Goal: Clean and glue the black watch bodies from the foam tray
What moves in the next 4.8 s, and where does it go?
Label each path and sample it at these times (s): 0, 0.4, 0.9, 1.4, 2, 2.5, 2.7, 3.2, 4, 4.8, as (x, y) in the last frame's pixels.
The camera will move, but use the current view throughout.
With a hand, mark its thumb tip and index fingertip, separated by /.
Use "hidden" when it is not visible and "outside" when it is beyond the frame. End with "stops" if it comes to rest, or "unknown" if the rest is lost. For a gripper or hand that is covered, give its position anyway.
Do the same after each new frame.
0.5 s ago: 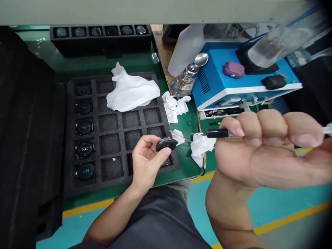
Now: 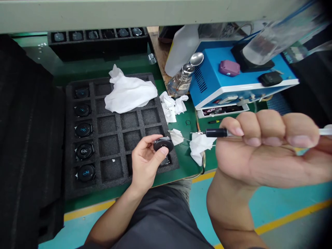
round black watch body: (163, 145) (163, 145) (160, 144) (157, 143) (157, 143) (119, 134) (115, 130) stops
round black watch body: (164, 161) (164, 161) (164, 161) (164, 161) (164, 161) (164, 161) (164, 161) (165, 159) (160, 148) (157, 144)
glue syringe: (259, 133) (261, 134) (263, 135) (264, 136) (262, 137) (286, 141) (298, 143) outside (189, 157) (192, 152)
left hand: (167, 148)/(161, 137) (167, 147)/(159, 139) (163, 145)/(156, 139) (160, 143)/(153, 139) (159, 142)/(152, 139) (125, 135)/(117, 131) (118, 130)/(111, 126) (163, 162)/(162, 154) (166, 150)/(164, 143) (163, 147)/(156, 137)

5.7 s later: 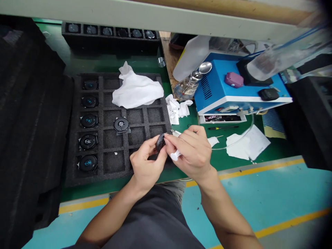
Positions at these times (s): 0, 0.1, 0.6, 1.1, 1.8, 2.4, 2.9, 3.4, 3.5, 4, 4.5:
round black watch body: (160, 142) (160, 142) (163, 141) (161, 141) (161, 142) (155, 137) (166, 145) stops
glue syringe: (176, 154) (176, 152) (176, 150) (192, 143) (193, 145) (192, 144) (242, 145) (222, 144) (220, 143) (218, 142) (220, 140)
left hand: (166, 147)/(162, 136) (167, 147)/(162, 136) (167, 146)/(162, 136) (168, 145)/(161, 137) (167, 144)/(160, 136) (161, 140)/(154, 131) (168, 148)/(167, 141) stops
right hand: (168, 139)/(164, 138) (169, 139)/(165, 138) (170, 141)/(169, 144) (182, 138)/(182, 141) (182, 139)/(180, 142) (185, 152)/(177, 150) unknown

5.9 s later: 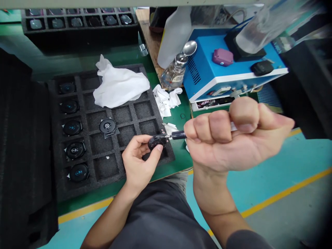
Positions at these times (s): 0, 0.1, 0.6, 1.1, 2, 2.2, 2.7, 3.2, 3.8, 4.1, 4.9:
glue syringe: (213, 130) (214, 130) (216, 131) (218, 133) (215, 134) (217, 134) (221, 135) (241, 140) (219, 143) (217, 143) (220, 142)
left hand: (162, 146)/(154, 141) (161, 146)/(153, 141) (161, 144)/(152, 141) (162, 146)/(158, 138) (163, 147)/(156, 140) (163, 147)/(155, 141) (162, 146)/(153, 141) (161, 145)/(157, 133) (162, 147)/(157, 142) (163, 148)/(157, 142) (163, 148)/(154, 144)
right hand: (281, 100)/(243, 130) (275, 101)/(243, 130) (282, 102)/(245, 130) (306, 104)/(251, 135) (289, 107)/(246, 133) (284, 110)/(248, 132) (313, 107)/(252, 137) outside/(269, 149) (283, 117)/(245, 154) (292, 124)/(243, 152) (273, 121)/(249, 149)

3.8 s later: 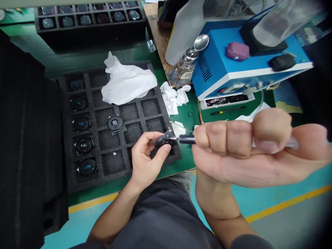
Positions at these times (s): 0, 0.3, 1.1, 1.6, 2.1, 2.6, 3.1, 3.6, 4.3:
round black watch body: (164, 140) (165, 141) (165, 142) (166, 141) (164, 140) (162, 139) (160, 139) (158, 137) (154, 139)
glue syringe: (233, 141) (231, 141) (234, 140) (238, 141) (239, 142) (240, 143) (237, 143) (250, 143) (188, 105)
left hand: (170, 145)/(165, 139) (170, 145)/(165, 139) (171, 145)/(162, 141) (171, 145)/(160, 140) (171, 144)/(157, 141) (166, 143)/(155, 140) (164, 140)/(153, 138) (162, 138)/(150, 135) (158, 140)/(150, 134)
right hand: (314, 112)/(263, 153) (324, 120)/(260, 150) (299, 117)/(267, 147) (305, 117)/(272, 149) (325, 123)/(273, 151) outside/(270, 151) (322, 124)/(269, 151) outside/(287, 154) (187, 108)/(184, 103)

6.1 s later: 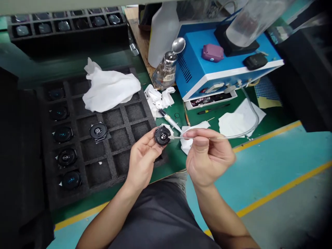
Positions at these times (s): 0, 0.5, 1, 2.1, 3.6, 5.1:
clear flexible tube with nozzle: (244, 133) (230, 123) (226, 124) (223, 124) (233, 125) (237, 132)
left hand: (168, 146)/(164, 129) (170, 147)/(166, 127) (169, 148)/(166, 127) (169, 151)/(166, 126) (168, 153)/(164, 127) (167, 160)/(163, 129)
right hand: (198, 136)/(195, 134) (189, 131)/(188, 130) (188, 132)/(188, 131) (186, 133)/(187, 130) (185, 134)/(184, 132) (182, 136)/(180, 134)

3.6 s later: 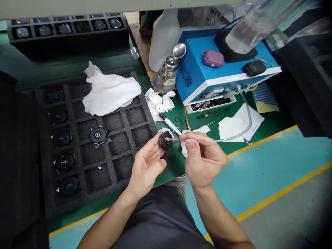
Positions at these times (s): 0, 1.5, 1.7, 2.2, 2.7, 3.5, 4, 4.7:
left hand: (169, 159)/(165, 132) (168, 166)/(164, 134) (168, 168)/(164, 134) (167, 167)/(163, 134) (168, 161)/(164, 132) stops

